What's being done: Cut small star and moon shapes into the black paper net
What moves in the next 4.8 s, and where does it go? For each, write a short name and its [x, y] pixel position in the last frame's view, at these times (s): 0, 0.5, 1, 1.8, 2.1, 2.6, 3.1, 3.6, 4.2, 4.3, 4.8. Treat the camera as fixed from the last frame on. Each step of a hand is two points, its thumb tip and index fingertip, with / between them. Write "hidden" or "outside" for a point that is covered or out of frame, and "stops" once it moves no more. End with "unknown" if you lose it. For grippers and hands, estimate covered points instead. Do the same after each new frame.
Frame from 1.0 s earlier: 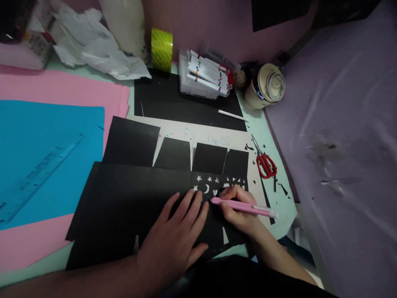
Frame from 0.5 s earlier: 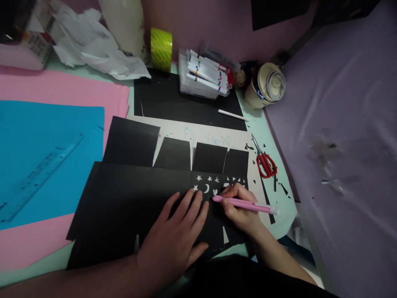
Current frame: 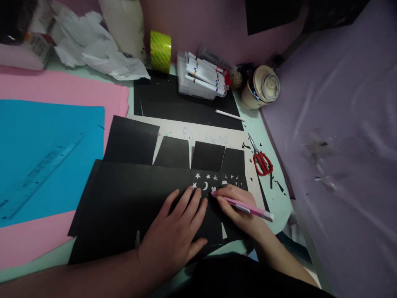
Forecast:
pink craft knife: [242, 205] [238, 222] [237, 225] [238, 225] [237, 224] [236, 226] [238, 224] [237, 223] [237, 225] [237, 225] [242, 211]
right hand: [218, 198]/[214, 197] [218, 198]/[217, 203] [217, 199]/[218, 206] [217, 200]/[218, 208] [217, 199]/[218, 207] [216, 200]/[217, 209] [217, 199]/[218, 207] [218, 198]/[218, 206] [216, 200]/[218, 208] [216, 200]/[218, 208] [218, 203]/[216, 200]

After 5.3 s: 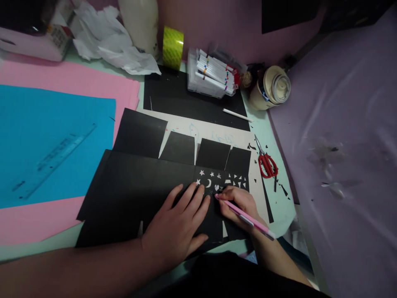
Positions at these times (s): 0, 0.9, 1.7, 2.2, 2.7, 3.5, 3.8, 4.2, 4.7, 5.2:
pink craft knife: [244, 217] [245, 220] [254, 215] [251, 212] [246, 215] stops
right hand: [221, 201]/[219, 202] [221, 202]/[219, 205] [228, 201]/[229, 197] [225, 205]/[224, 202] [222, 205]/[220, 202] [222, 203]/[219, 202] [223, 202]/[222, 203] stops

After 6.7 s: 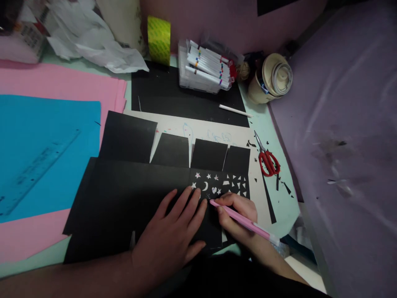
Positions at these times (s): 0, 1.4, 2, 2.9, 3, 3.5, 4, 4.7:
pink craft knife: [244, 222] [244, 223] [244, 223] [251, 213] [249, 202] [245, 205] stops
right hand: [218, 210]/[216, 207] [219, 209]/[217, 208] [219, 209]/[216, 208] [223, 206]/[221, 203] [225, 203]/[222, 201] [219, 204]/[225, 204] stops

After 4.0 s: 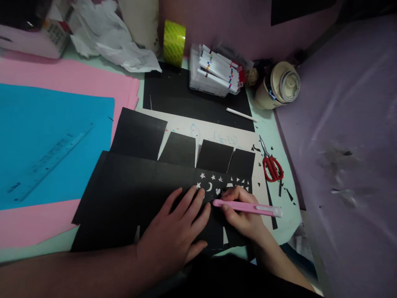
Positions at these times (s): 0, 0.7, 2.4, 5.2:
black smartphone: [22, 13] [22, 13] outside hidden
left hand: [208, 243]/[209, 207] [208, 242]/[210, 207] outside [212, 240]/[212, 228]

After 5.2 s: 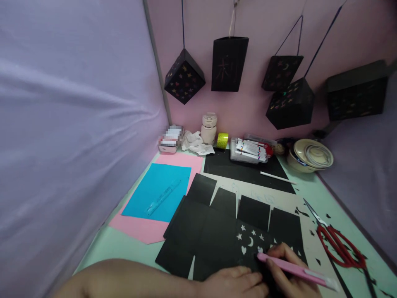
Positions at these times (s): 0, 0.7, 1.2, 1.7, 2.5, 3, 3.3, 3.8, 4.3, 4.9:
pink craft knife: hidden [304, 283] [321, 287] [297, 266] [296, 263] [298, 264] [297, 263] [296, 262] [297, 263] [291, 251]
left hand: outside outside/[265, 283] stops

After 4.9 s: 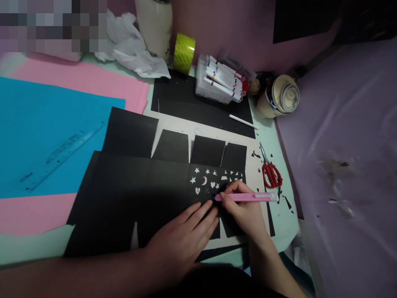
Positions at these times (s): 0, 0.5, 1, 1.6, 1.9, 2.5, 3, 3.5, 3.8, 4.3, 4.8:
pink craft knife: [246, 197] [246, 196] [246, 196] [246, 196] [246, 197] [246, 197] [259, 203] [257, 197] [254, 201] [249, 204] [248, 204]
black paper box net with cutouts: [162, 186] [162, 186] [162, 186] [162, 186] [162, 186] [162, 186] [162, 186] [165, 185] [173, 177] stops
left hand: [208, 265]/[218, 221] [207, 266]/[218, 222] [209, 266]/[218, 221] [209, 266]/[218, 221] [208, 265]/[218, 221] [208, 266]/[218, 222] [209, 269]/[218, 221] [214, 271]/[221, 216] [216, 260]/[223, 206] [217, 255]/[224, 207] [217, 254]/[223, 207]
right hand: [221, 193]/[226, 198] [222, 192]/[227, 198] [221, 193]/[227, 199] [222, 191]/[228, 198] [221, 192]/[227, 200] [222, 192]/[227, 199] [233, 193]/[239, 203] [233, 192]/[232, 188] [232, 187]/[231, 190] [228, 187]/[228, 192] [226, 187]/[227, 192]

